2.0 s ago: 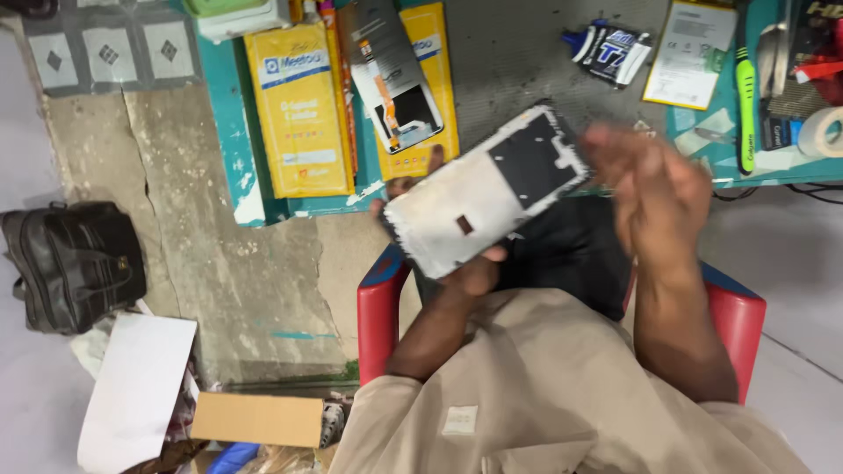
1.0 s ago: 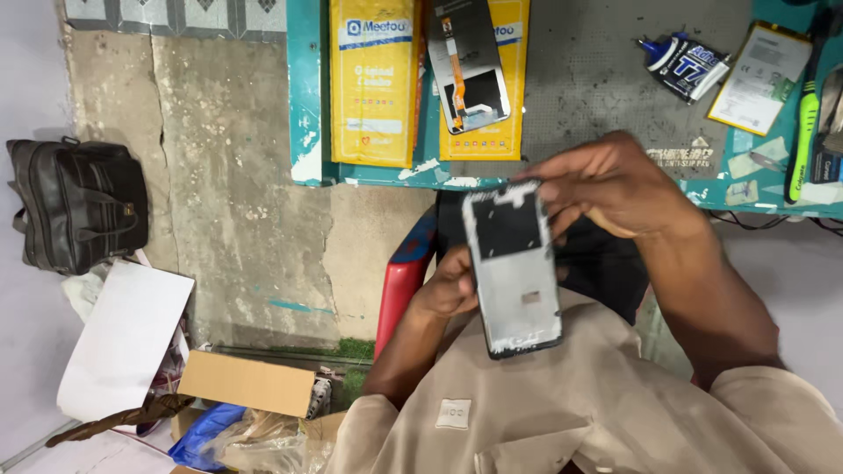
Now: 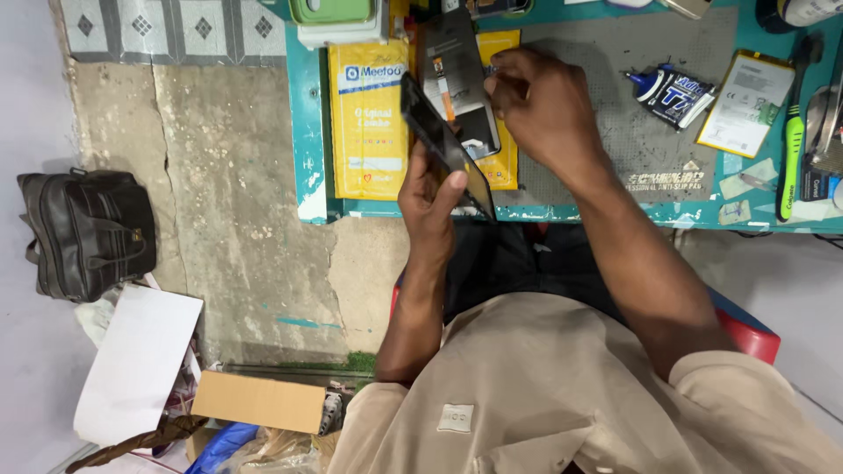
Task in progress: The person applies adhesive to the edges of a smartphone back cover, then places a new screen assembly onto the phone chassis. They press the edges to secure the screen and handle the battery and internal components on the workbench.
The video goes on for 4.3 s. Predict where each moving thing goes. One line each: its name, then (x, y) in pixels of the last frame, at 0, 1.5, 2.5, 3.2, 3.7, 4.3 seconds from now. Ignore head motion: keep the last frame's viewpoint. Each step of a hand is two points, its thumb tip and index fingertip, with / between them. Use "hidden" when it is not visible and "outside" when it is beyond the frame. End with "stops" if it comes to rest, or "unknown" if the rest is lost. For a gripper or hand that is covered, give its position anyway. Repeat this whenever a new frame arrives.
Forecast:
black and silver phone chassis: (447, 145) (501, 142) (526, 157) (480, 180) (510, 188) (507, 186)
replacement screen assembly with orange flex cable: (458, 83) (540, 79) (560, 87) (693, 102) (691, 156) (641, 191)
left hand: (463, 175)/(440, 127) (498, 201)/(507, 150) (533, 229)/(521, 150) (485, 265)/(489, 132) (513, 273)/(525, 135) (516, 270)/(516, 140)
right hand: (495, 84)/(496, 63) (595, 95)/(584, 77) (648, 96)/(612, 82) (836, 115)/(719, 45) (704, 285)/(804, 174) (660, 300)/(777, 194)

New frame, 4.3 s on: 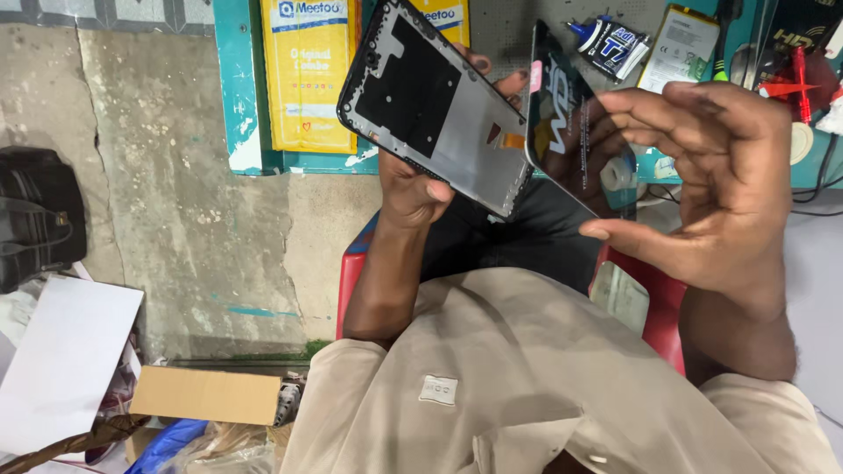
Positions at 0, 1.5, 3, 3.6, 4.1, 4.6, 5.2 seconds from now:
black and silver phone chassis: (437, 108) (272, 209) (412, 108) (418, 105) (443, 104) (466, 96) (463, 86)
replacement screen assembly with orange flex cable: (577, 132) (842, 164) (533, 126) (534, 123) (509, 105) (503, 77) (476, 75)
left hand: (447, 197)/(448, 62) (270, 284)/(304, 146) (429, 200)/(446, 35) (439, 200)/(447, 39) (459, 186)/(451, 62) (494, 167)/(487, 84) (493, 160)/(457, 32)
right hand: (588, 226)/(689, 96) (827, 148)/outside (546, 217)/(666, 79) (546, 213)/(666, 69) (530, 201)/(659, 42) (525, 174)/outside (502, 169)/outside

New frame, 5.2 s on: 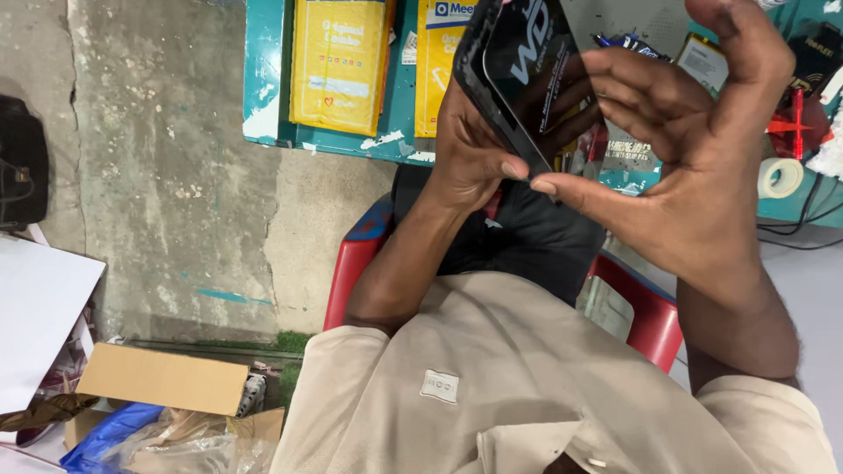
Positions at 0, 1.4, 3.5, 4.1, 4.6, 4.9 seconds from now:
black and silver phone chassis: (507, 95) (513, 80) (501, 70) (525, 73) (526, 68) (512, 63)
replacement screen assembly with orange flex cable: (543, 86) (525, 74) (505, 68) (529, 71) (529, 66) (515, 61)
left hand: (529, 170)/(505, 41) (523, 148)/(504, 38) (432, 67)/(489, 48) (420, 30)/(560, 30) (406, 81)/(529, 31) (388, 89)/(510, 30)
right hand: (545, 180)/(705, 21) (529, 166)/outside unknown

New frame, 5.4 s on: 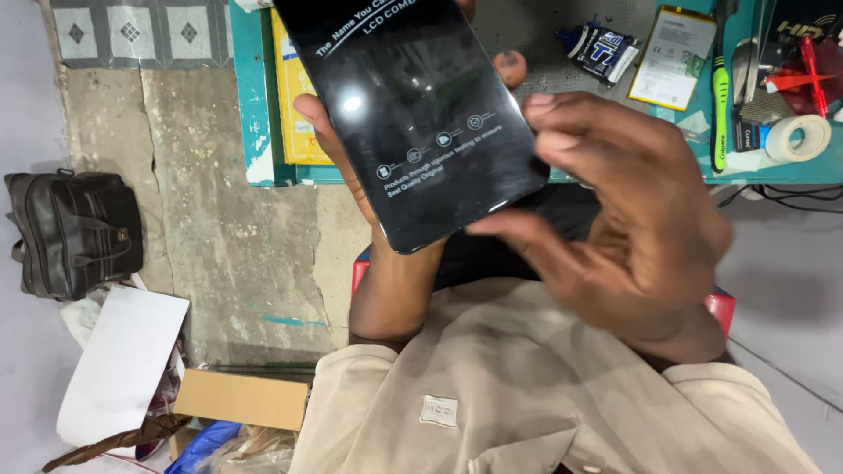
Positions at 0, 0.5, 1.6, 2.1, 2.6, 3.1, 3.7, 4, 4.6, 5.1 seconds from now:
black and silver phone chassis: (408, 99) (422, 105) (459, 95) (452, 95) (486, 173) (498, 262) (509, 262) (508, 264) (497, 263) (433, 197)
replacement screen assembly with orange flex cable: (411, 96) (424, 102) (465, 91) (458, 91) (490, 173) (499, 263) (510, 265) (511, 268) (502, 265) (435, 196)
left hand: (298, 105)/(423, 36) (303, 102)/(443, 31) (375, 112)/(485, 51) (382, 130)/(476, 33) (445, 235)/(516, 158) (439, 305)/(538, 236) (445, 310)/(544, 250) (456, 315)/(537, 260) (465, 311)/(534, 248) (413, 258)/(460, 171)
right hand: (472, 229)/(553, 138) (522, 192)/(551, 159) (491, 254)/(527, 236) (488, 254)/(519, 238) (569, 156)/(576, 102) (570, 184)/(552, 181) (567, 194)/(548, 164) (525, 222)/(510, 194) (511, 209)/(501, 193) (523, 137)/(523, 118)

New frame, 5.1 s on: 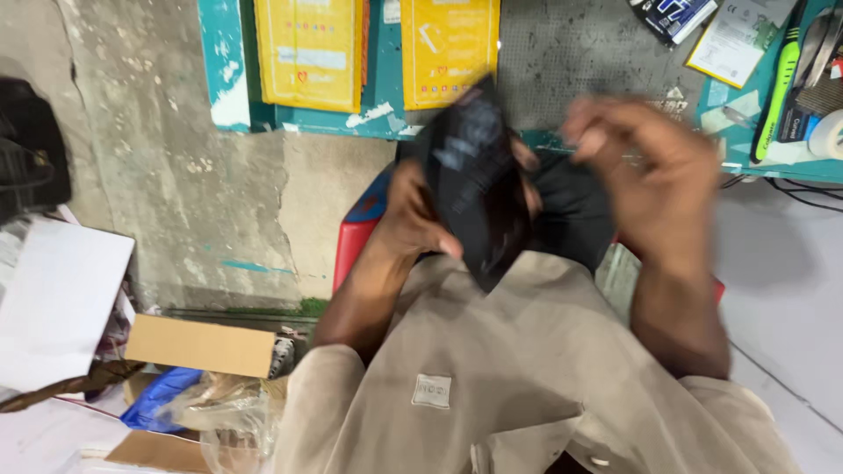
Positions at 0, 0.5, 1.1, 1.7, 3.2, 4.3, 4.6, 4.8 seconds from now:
black and silver phone chassis: (474, 182) (340, 135) (398, 110) (498, 82) (556, 20) (510, 29) stops
replacement screen assembly with orange flex cable: (477, 182) (340, 131) (399, 106) (501, 73) hidden hidden hidden hidden
yellow Meetoo padded envelope: (449, 39) (468, 26) (532, 32) (524, 74) stops
left hand: (451, 255)/(504, 150) (347, 200)/(337, 87) (408, 166)/(407, 75) (511, 94)/(482, 57) (479, 59)/(471, 18) (467, 65)/(453, 32) stops
right hand: (584, 118)/(588, 95) (476, 135)/(501, 90) (570, 104)/(576, 62) (580, 138)/(598, 128) (597, 43)/(611, 17) (515, 48)/(497, 35) stops

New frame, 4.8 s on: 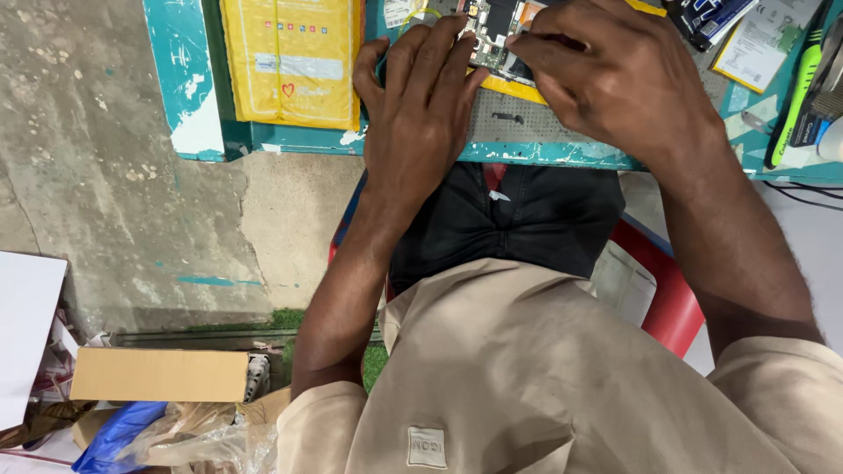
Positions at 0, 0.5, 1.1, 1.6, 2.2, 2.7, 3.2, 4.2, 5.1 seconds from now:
black and silver phone chassis: (540, 38) (540, 39) (531, 45) (527, 46) (517, 23) (513, 22) (512, 23) (512, 22) (518, 25)
left hand: (479, 74)/(464, 38) (481, 73)/(463, 37) (473, 78)/(460, 47) (472, 77)/(455, 47) (465, 68)/(451, 41) (467, 63)/(452, 34) (465, 64)/(452, 33) (464, 64)/(453, 33) (462, 70)/(457, 38)
right hand: (545, 65)/(525, 45) (542, 73)/(523, 49) (531, 67)/(521, 58) (518, 65)/(508, 51) (513, 45)/(505, 28) (519, 39)/(509, 29) (519, 43)/(510, 33) (510, 41)/(504, 31) (521, 43)/(514, 34)

